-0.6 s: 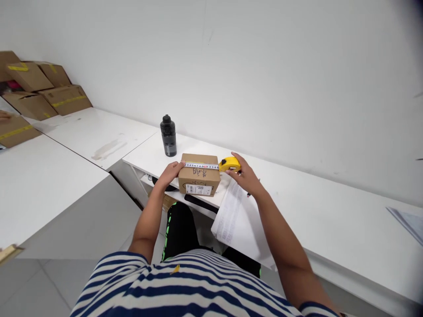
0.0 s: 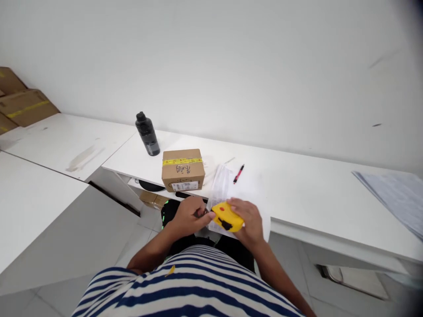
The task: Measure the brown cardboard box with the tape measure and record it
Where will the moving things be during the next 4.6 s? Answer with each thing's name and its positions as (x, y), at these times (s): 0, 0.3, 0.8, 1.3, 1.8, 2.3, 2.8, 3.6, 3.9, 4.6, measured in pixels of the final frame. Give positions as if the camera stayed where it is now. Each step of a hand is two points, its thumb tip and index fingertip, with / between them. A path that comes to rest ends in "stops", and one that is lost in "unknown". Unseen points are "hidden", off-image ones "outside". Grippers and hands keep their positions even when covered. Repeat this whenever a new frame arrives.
yellow tape measure: (227, 217) (237, 209) (222, 190) stops
red and black pen: (239, 173) (239, 173) (239, 173) (248, 170) (248, 168) (247, 167) (249, 167) stops
left hand: (213, 215)/(198, 217) (229, 219)/(233, 204) (229, 187)/(223, 188) (229, 190)/(224, 191) (231, 194)/(224, 192) stops
right hand: (229, 216)/(231, 209) (229, 215)/(242, 199) (245, 168)/(240, 161) (239, 161)/(233, 164) (234, 164)/(242, 173) (235, 165)/(242, 172) (236, 165)/(242, 172) (237, 165)/(243, 172) (239, 165)/(245, 173) (244, 160)/(241, 168)

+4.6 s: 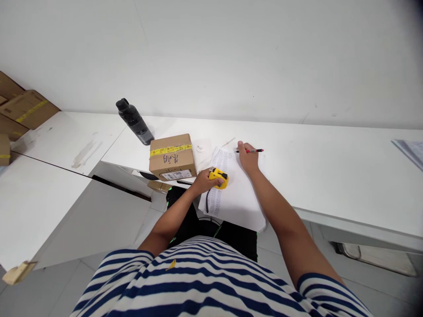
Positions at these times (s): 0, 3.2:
yellow tape measure: (219, 178) (173, 176)
red and black pen: (249, 151) (215, 173)
left hand: (224, 181)/(219, 178) (169, 130)/(169, 136)
right hand: (240, 142)/(238, 151) (164, 181)/(171, 167)

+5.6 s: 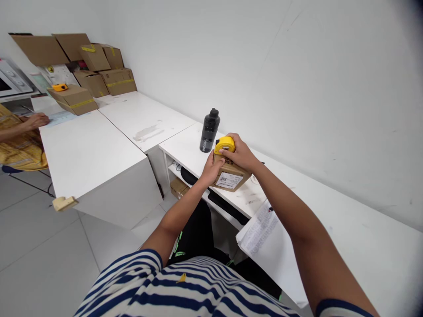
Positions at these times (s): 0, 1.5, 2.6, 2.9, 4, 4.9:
small brown cardboard box: (232, 173) (233, 173) (232, 166) (231, 166) (229, 164) (209, 159)
yellow tape measure: (225, 144) (229, 147) (272, 159) (273, 160) (249, 179) (240, 178)
left hand: (223, 159)/(216, 147) (223, 158)/(220, 147) (219, 157)/(216, 149) (219, 156)/(216, 149) (217, 154)/(214, 148) (188, 159)/(192, 158)
right hand: (220, 151)/(224, 139) (225, 153)/(225, 144) (268, 165)/(270, 154) (268, 167)/(270, 155) (244, 183)/(248, 176) (238, 183)/(240, 175)

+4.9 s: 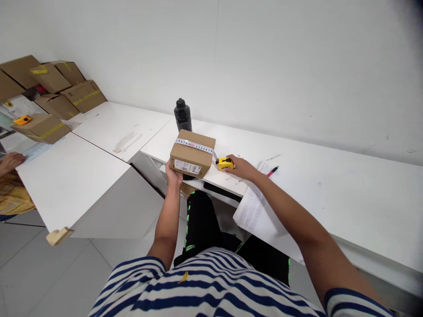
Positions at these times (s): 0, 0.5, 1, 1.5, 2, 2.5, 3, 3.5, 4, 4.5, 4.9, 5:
small brown cardboard box: (192, 154) (189, 159) (189, 160) (199, 157) (210, 154) (219, 154) (223, 156) (232, 163) (230, 166) (230, 166) (231, 157) (231, 157)
yellow tape measure: (225, 164) (217, 166) (218, 166) (230, 156) (241, 152) (250, 141) (252, 137) (222, 142) (218, 142) (220, 141) (225, 136) (225, 136)
left hand: (169, 160)/(174, 158) (170, 169)/(174, 165) (169, 170)/(174, 168) (173, 165)/(172, 159) (189, 158)/(185, 150) (205, 155)/(200, 145) (215, 157)/(211, 144) (223, 159)/(213, 142) (224, 159)/(211, 144) (223, 159)/(211, 144) (222, 156)/(212, 142) (221, 155)/(211, 141)
right hand: (224, 170)/(225, 161) (213, 173)/(216, 165) (213, 173)/(216, 165) (228, 163)/(229, 152) (242, 159)/(240, 144) (250, 148)/(249, 133) (253, 142)/(242, 128) (224, 147)/(215, 133) (218, 147)/(212, 133) (217, 148)/(215, 124) (292, 150)/(288, 137) (287, 162)/(279, 153)

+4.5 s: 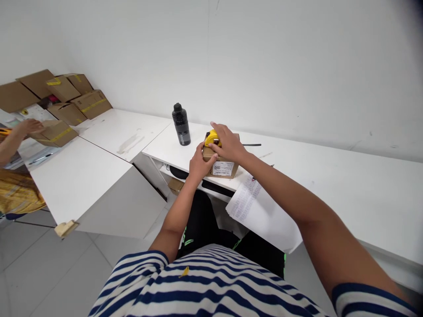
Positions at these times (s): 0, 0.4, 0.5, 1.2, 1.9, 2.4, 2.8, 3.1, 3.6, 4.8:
small brown cardboard box: (222, 162) (223, 154) (223, 154) (222, 151) (222, 151) (222, 150) (223, 151) (223, 151) (223, 151) (223, 159)
red and black pen: (254, 178) (254, 178) (254, 178) (300, 169) (297, 167) (300, 166) (299, 167) (301, 167) (301, 166) hidden
right hand: (209, 145)/(208, 124) (279, 146)/(275, 135) (277, 158)/(270, 151) (281, 161)/(278, 167) (280, 164)/(282, 173) (280, 163)/(283, 173) (281, 164)/(285, 174) (281, 163)/(285, 173) (283, 164)/(287, 173) (211, 136)/(209, 126)

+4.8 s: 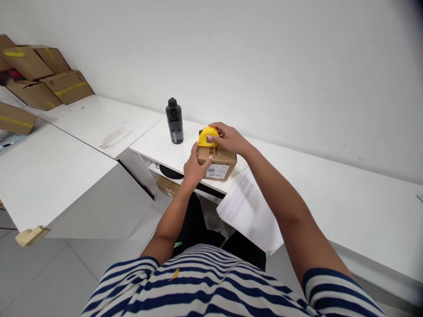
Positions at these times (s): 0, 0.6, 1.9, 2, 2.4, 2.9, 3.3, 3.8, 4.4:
yellow tape measure: (209, 137) (206, 139) (210, 140) (209, 140) (207, 139) (235, 140) (252, 146) stops
right hand: (208, 138)/(206, 127) (206, 146)/(202, 129) (210, 145)/(202, 132) (210, 145)/(201, 132) (206, 145)/(197, 134) (232, 145)/(227, 133) (251, 152)/(247, 140) stops

